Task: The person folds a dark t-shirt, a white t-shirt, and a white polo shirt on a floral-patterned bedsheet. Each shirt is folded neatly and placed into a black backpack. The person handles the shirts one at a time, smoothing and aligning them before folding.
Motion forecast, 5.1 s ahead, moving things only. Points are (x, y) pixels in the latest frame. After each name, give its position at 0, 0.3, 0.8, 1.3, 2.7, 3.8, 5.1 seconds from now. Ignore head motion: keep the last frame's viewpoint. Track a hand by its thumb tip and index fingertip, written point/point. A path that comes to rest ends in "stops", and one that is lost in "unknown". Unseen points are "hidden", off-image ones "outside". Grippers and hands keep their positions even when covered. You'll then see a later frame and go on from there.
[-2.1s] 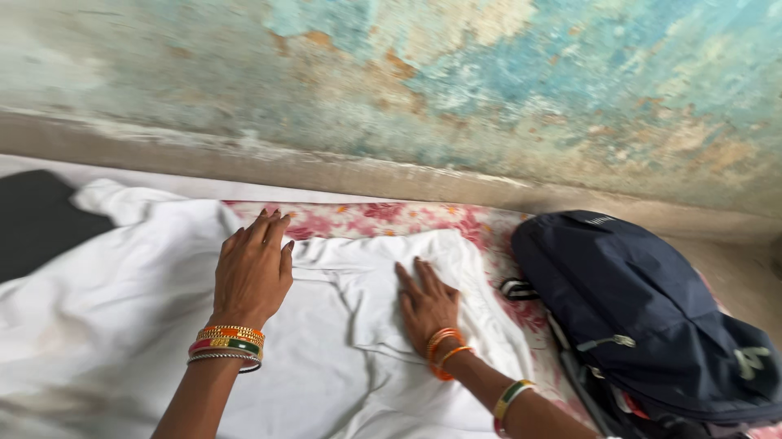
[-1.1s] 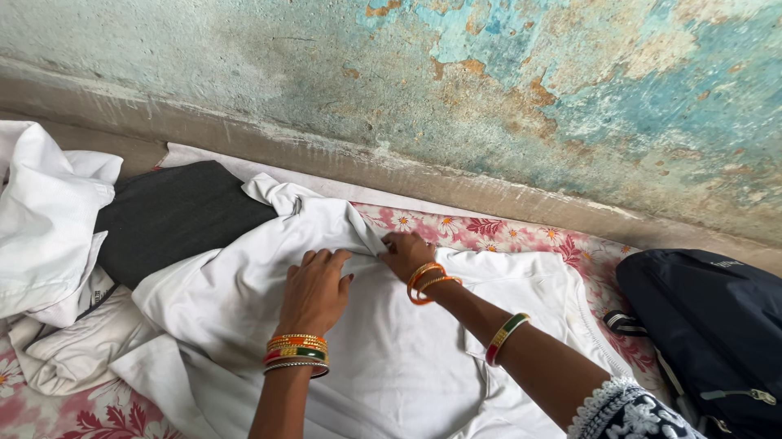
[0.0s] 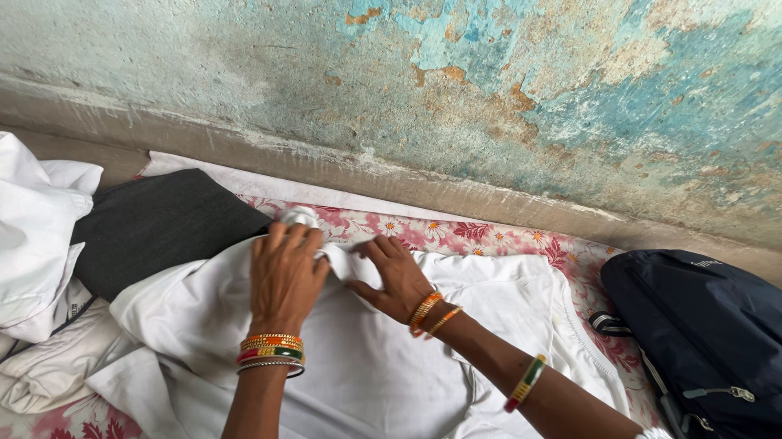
white t-shirt: (360, 341) (362, 341) (354, 336) (351, 337) (347, 332) (344, 348) (344, 354)
left hand: (324, 257)/(317, 237) (340, 272)/(338, 257) (278, 265)/(260, 233) (246, 238)/(230, 219) (212, 214)/(208, 210) (450, 335)/(439, 303) (498, 408)/(489, 367)
right hand: (355, 282)/(359, 258) (359, 261)/(354, 253) (388, 261)/(379, 255) (369, 268)/(366, 260) (374, 252)/(376, 246) (527, 335)/(531, 300) (547, 372)/(581, 344)

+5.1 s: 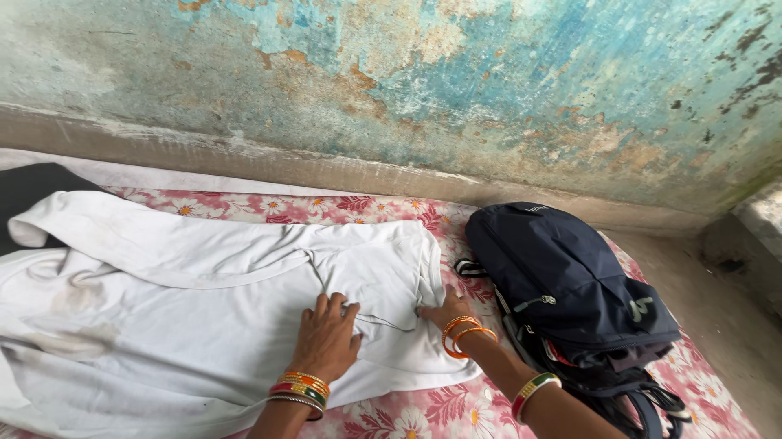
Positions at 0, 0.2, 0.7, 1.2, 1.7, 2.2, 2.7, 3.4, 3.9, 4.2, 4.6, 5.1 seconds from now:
white t-shirt: (226, 315) (220, 314) (152, 321) (171, 322) (327, 299) (367, 295) (364, 288) stops
left hand: (360, 338)/(355, 307) (363, 335)/(356, 308) (226, 244)/(209, 238) (279, 314)/(256, 293) (285, 282)/(271, 261) (307, 334)/(307, 307) (294, 361)/(287, 337) (278, 357)/(280, 342) (302, 321)/(299, 321) (297, 316)/(291, 318) (281, 328)/(263, 329) (278, 307)/(264, 282)
right hand: (420, 312)/(451, 287) (411, 284)/(426, 267) (310, 278)/(308, 254) (322, 302)/(333, 308) (451, 257)/(467, 250) (380, 311)/(376, 308) (343, 359)/(343, 351) (376, 357)/(375, 352) (331, 348)/(328, 340) (368, 350)/(379, 342) (397, 301)/(395, 299) (396, 296)/(385, 286)

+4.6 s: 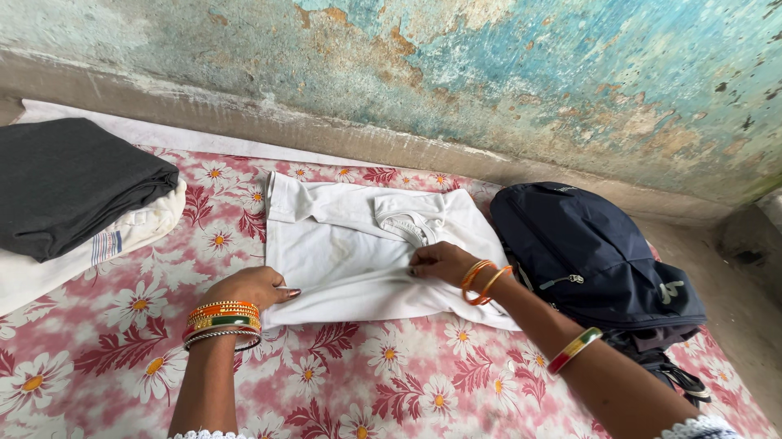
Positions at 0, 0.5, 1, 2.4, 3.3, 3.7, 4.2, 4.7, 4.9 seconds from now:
left hand: (298, 295)/(278, 295) (296, 273)/(283, 248) (418, 290)/(418, 275) (425, 312)/(417, 291) (404, 280)/(403, 263) (351, 243)/(343, 227) (288, 210)/(271, 198) (272, 205)/(262, 208) (264, 216)/(255, 217)
right hand: (415, 275)/(413, 273) (414, 270)/(403, 259) (465, 276)/(467, 265) (476, 242)/(474, 243) (466, 283)/(459, 261) (428, 256)/(435, 241) (374, 241)/(372, 224) (384, 223)/(381, 220) (387, 232)/(382, 230)

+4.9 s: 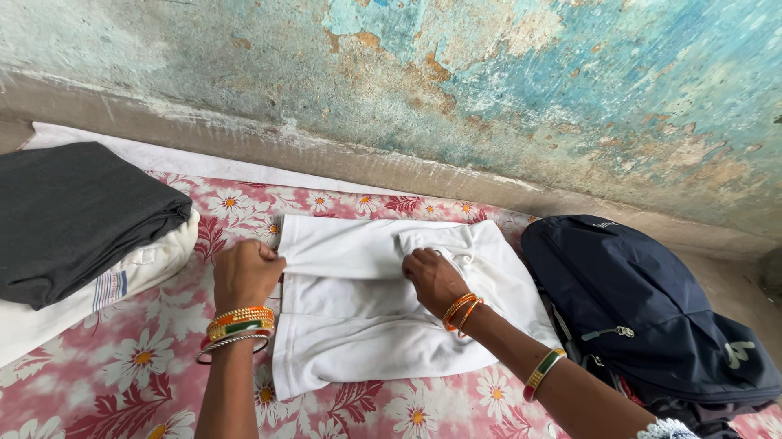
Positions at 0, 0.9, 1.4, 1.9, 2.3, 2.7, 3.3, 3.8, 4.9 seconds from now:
white t-shirt: (401, 301) (405, 303) (409, 309) (386, 309) (378, 304) (366, 301) (296, 300) (295, 300) (493, 286)
left hand: (282, 260)/(273, 260) (391, 293)/(378, 270) (417, 302)/(406, 275) (339, 244)/(327, 236) (375, 289)/(359, 287) (299, 238)/(292, 243) (276, 257)/(254, 262) (273, 256)/(246, 280) (483, 295)/(475, 276)
right hand: (414, 276)/(409, 275) (504, 299)/(510, 278) (513, 300)/(528, 285) (422, 262)/(420, 247) (434, 303)/(442, 308) (392, 247)/(396, 235) (339, 286)/(352, 263) (316, 285)/(314, 280) (525, 239)/(518, 229)

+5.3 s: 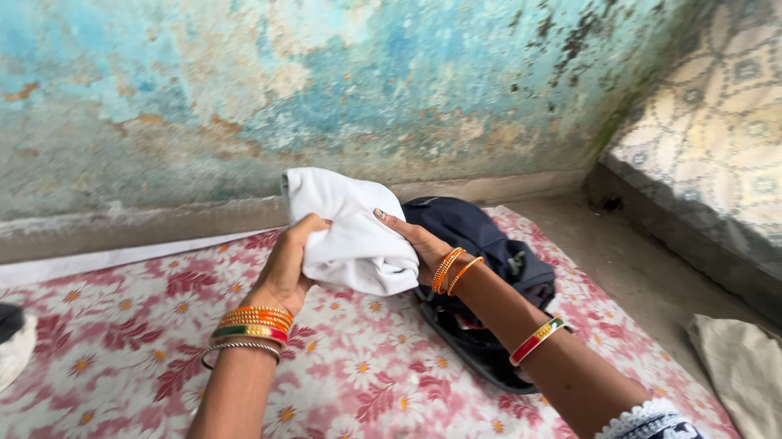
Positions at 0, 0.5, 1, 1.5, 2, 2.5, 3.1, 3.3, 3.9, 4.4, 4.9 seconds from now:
white t-shirt: (352, 234) (468, 196) (589, 228) (530, 293) (502, 277) (495, 295) (506, 271) (492, 282) (489, 251) hidden hidden
black backpack: (486, 278) (486, 278) (461, 277) (453, 273) (465, 282) (459, 272) (458, 264) (459, 266) (463, 272) (469, 278) (482, 275)
left hand: (322, 221)/(338, 222) (453, 173)/(455, 180) (541, 290)/(520, 269) (506, 227)/(494, 227) (514, 218)/(502, 212) (525, 224)/(518, 221) (539, 241)/(532, 242) (526, 229)/(519, 230) (526, 228)/(520, 230) (534, 237)/(523, 238) (485, 227)/(453, 223)
right hand: (380, 214)/(367, 226) (509, 202)/(480, 207) (638, 241)/(604, 234) (565, 286)/(558, 285) (521, 265)/(535, 242) (493, 290)/(493, 259) (449, 254)/(459, 241) (466, 263)/(474, 239) (462, 275)/(460, 262) (463, 279)/(460, 273) (482, 288)/(490, 281)

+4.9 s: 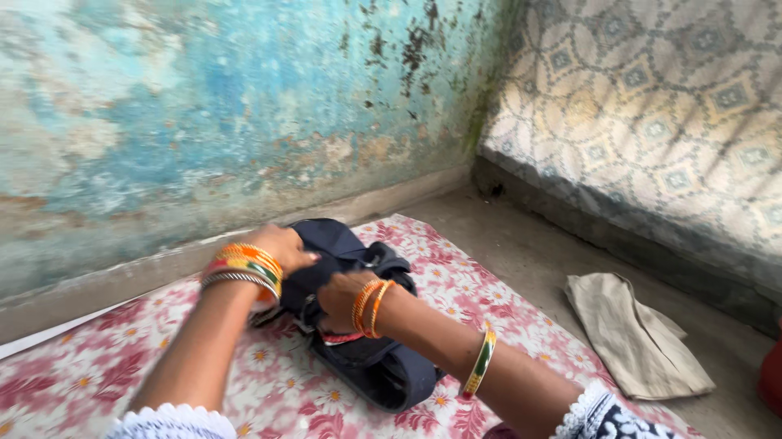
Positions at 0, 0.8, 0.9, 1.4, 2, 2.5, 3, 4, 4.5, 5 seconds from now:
black backpack: (348, 299) (323, 255) stops
left hand: (318, 257)/(292, 259) outside outside outside outside outside unknown
right hand: (327, 320)/(339, 308) outside outside outside outside outside outside unknown

